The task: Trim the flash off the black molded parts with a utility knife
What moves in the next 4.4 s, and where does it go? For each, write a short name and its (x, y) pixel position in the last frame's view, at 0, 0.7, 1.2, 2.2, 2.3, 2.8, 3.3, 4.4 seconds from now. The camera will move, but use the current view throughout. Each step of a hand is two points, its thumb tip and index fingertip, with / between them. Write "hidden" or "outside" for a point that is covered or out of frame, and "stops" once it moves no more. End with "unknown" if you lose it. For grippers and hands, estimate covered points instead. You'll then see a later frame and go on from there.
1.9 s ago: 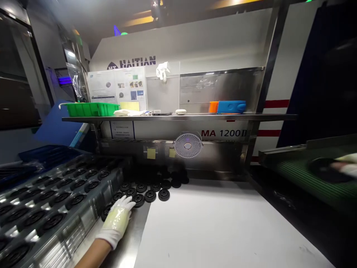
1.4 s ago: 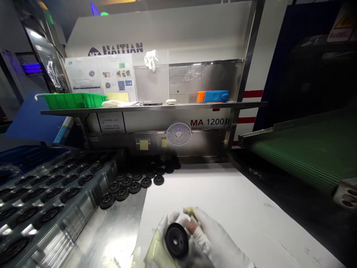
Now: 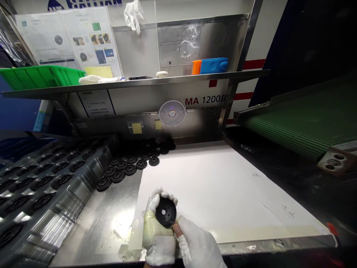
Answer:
utility knife: (175, 223) (172, 223) (175, 229) (177, 233) (174, 228) (176, 233) stops
right hand: (178, 224)/(178, 235) (176, 224)/(175, 234) (179, 225)/(178, 234) (181, 228)/(178, 234) (178, 229)/(177, 237) (181, 227)/(179, 234) (181, 228)/(180, 236) (180, 231)/(179, 239)

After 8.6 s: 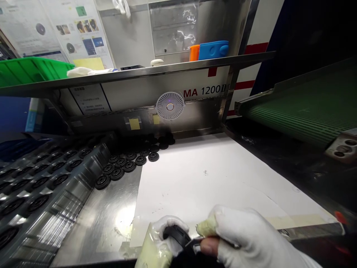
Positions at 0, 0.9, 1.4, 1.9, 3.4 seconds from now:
black molded plastic disc: (178, 240) (181, 224) (169, 226) (169, 233) (170, 236)
utility knife: hidden (212, 227) (216, 231) (220, 236) (215, 235)
left hand: (185, 239)/(185, 230) (165, 205)/(177, 200) (157, 200)/(171, 201) (159, 206)/(168, 208) (159, 212)/(171, 212)

